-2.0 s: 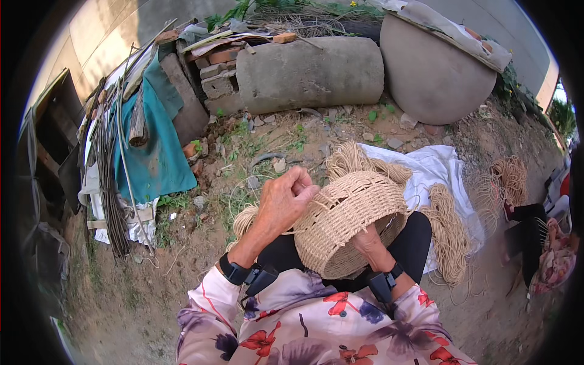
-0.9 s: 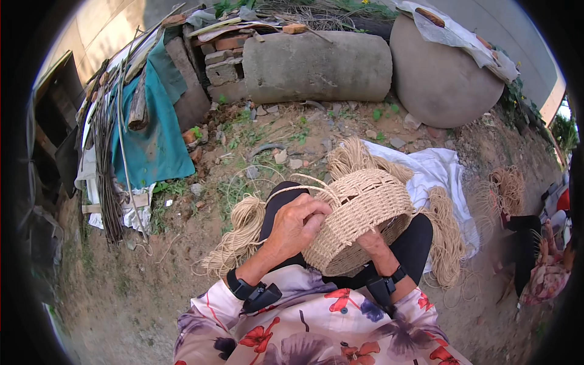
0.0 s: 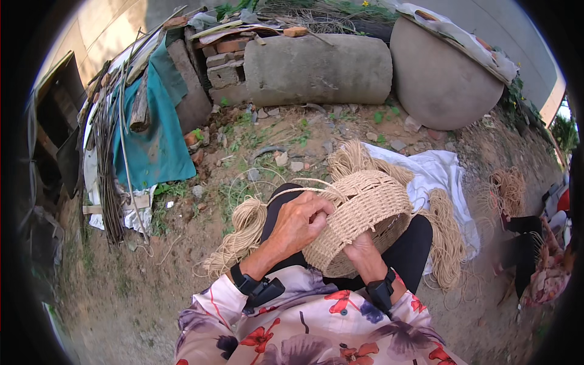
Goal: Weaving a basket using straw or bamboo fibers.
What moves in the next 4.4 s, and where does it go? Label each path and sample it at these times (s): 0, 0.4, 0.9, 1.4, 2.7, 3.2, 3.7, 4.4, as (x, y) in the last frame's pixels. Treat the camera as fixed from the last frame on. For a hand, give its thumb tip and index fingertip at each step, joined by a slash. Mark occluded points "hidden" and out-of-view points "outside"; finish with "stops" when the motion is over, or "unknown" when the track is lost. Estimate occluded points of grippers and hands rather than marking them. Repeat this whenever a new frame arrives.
left hand: (322, 216)/(328, 212) (323, 215)/(329, 214) (323, 216)/(328, 213) (322, 216)/(328, 215) (297, 241)/(295, 237) (316, 248)/(321, 233) (346, 215)/(350, 210) (351, 204)/(351, 208)
right hand: (351, 209)/(338, 206) (355, 212)/(341, 204) (350, 215)/(338, 208) (351, 216)/(340, 207) (346, 242)/(335, 220) (375, 209)/(359, 197) (374, 211)/(358, 205) (373, 210)/(356, 203)

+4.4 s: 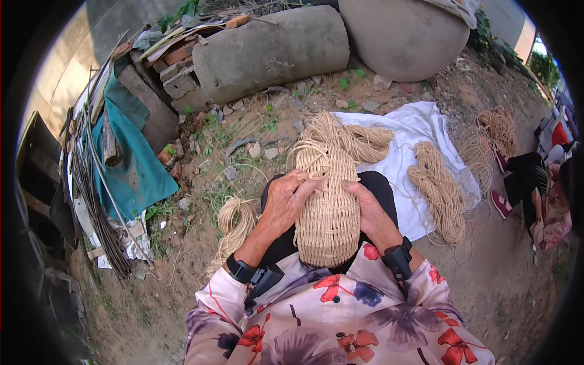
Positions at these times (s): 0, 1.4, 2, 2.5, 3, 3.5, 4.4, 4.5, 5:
woven straw basket: (327, 206) (323, 202) (325, 201) (325, 204) (336, 195) (341, 189) (333, 194) (329, 196) (329, 201)
left hand: (315, 185)/(317, 189) (307, 141)/(310, 149) (318, 169)/(312, 153) (315, 170)/(311, 157) (315, 190)/(308, 166) (320, 205)/(317, 181) (312, 176)/(310, 167) (305, 173)/(304, 164) (303, 193)/(303, 182)
right hand: (344, 184)/(325, 180) (346, 177)/(331, 177) (349, 176)/(334, 176) (347, 176)/(334, 175) (366, 159)/(353, 156) (374, 157)/(361, 153) (361, 166)/(347, 160) (353, 161)/(341, 157) (348, 173)/(347, 178)

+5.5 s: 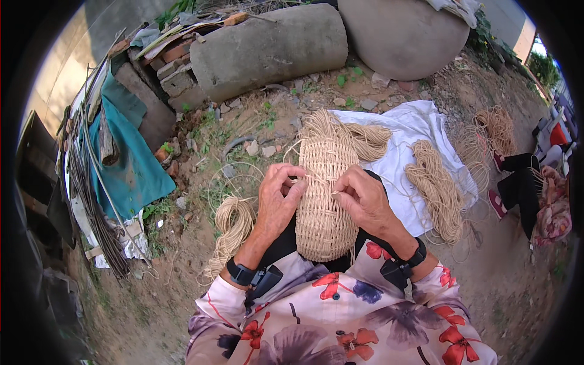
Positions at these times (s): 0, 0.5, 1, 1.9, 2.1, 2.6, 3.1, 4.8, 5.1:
woven straw basket: (327, 199) (330, 198) (329, 197) (331, 196) (331, 197) (330, 197) (330, 196) (314, 196) (314, 196)
left hand: (305, 186)/(303, 178) (312, 197)/(315, 188) (320, 197)/(322, 191) (326, 194)/(327, 189) (325, 196)/(327, 191) (303, 171)/(306, 167) (315, 186)/(317, 177) (300, 193)/(299, 189) (299, 192)/(297, 189)
right hand: (338, 196)/(341, 193) (349, 207)/(347, 202) (358, 195)/(355, 188) (353, 195)/(349, 188) (354, 195)/(349, 188) (349, 190)/(347, 183) (348, 187)/(345, 182) (328, 197)/(306, 198) (330, 193)/(306, 194)

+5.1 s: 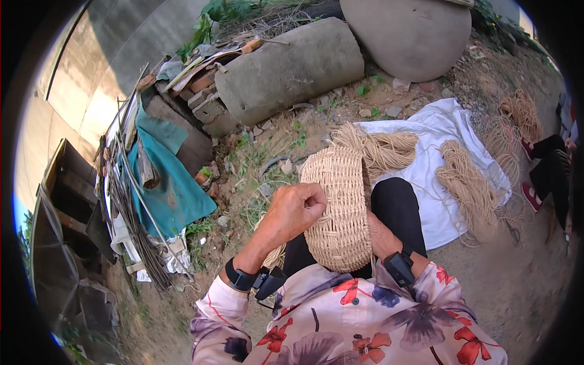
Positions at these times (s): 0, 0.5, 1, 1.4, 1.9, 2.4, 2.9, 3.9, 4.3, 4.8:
left hand: (319, 206)/(318, 204) (320, 207)/(319, 205) (320, 205)/(319, 205) (326, 209)/(321, 204) (321, 209)/(315, 205) (321, 211)/(318, 206) (322, 213)/(323, 204) (323, 207)/(325, 200) (326, 207)/(324, 200) (336, 165)/(336, 160)
right hand: (351, 205)/(330, 207) (346, 203)/(329, 206) (349, 205)/(330, 208) (347, 204)/(330, 205) (346, 207)/(329, 207) (346, 207)/(329, 209) (341, 205)/(325, 209) (341, 198)/(325, 201) (361, 205)/(353, 207) (355, 206)/(354, 202)

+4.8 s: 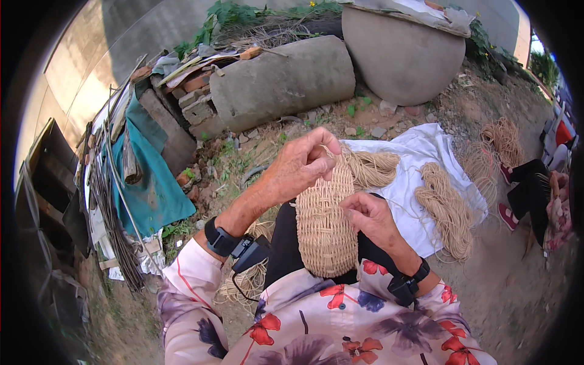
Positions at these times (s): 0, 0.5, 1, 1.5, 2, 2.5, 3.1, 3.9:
left hand: (332, 174)/(333, 169) (304, 200)/(301, 194) (317, 211)/(319, 205) (323, 213)/(329, 207) (335, 213)/(335, 208) (320, 209)/(323, 206) (320, 210)/(321, 204) (320, 198)/(318, 195)
right hand: (344, 215)/(343, 211) (330, 210)/(339, 211) (354, 197)/(354, 201) (378, 175)/(377, 180) (369, 188)/(369, 191) (391, 174)/(376, 180) (374, 191)/(382, 200) (396, 195)/(393, 202)

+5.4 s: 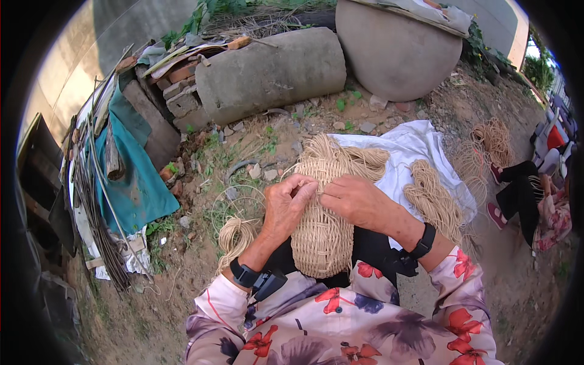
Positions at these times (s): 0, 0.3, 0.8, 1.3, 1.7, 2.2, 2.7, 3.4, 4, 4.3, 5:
left hand: (312, 185)/(311, 185) (312, 182)/(314, 182) (297, 193)/(289, 174) (294, 200)/(283, 183) (290, 190)/(285, 179) (305, 175)/(304, 170) (303, 183)/(303, 180) (301, 200)/(301, 197) (307, 202)/(310, 192) (306, 202)/(309, 193) (298, 211)/(290, 209)
right hand: (334, 205)/(336, 202) (329, 208)/(330, 203) (323, 187)/(329, 184) (398, 157)/(389, 162) (349, 181)/(349, 180) (366, 181)/(358, 182) (333, 195)/(319, 194) (334, 204)/(313, 207) (342, 203)/(320, 200) (345, 206)/(319, 203) (341, 205)/(334, 196)

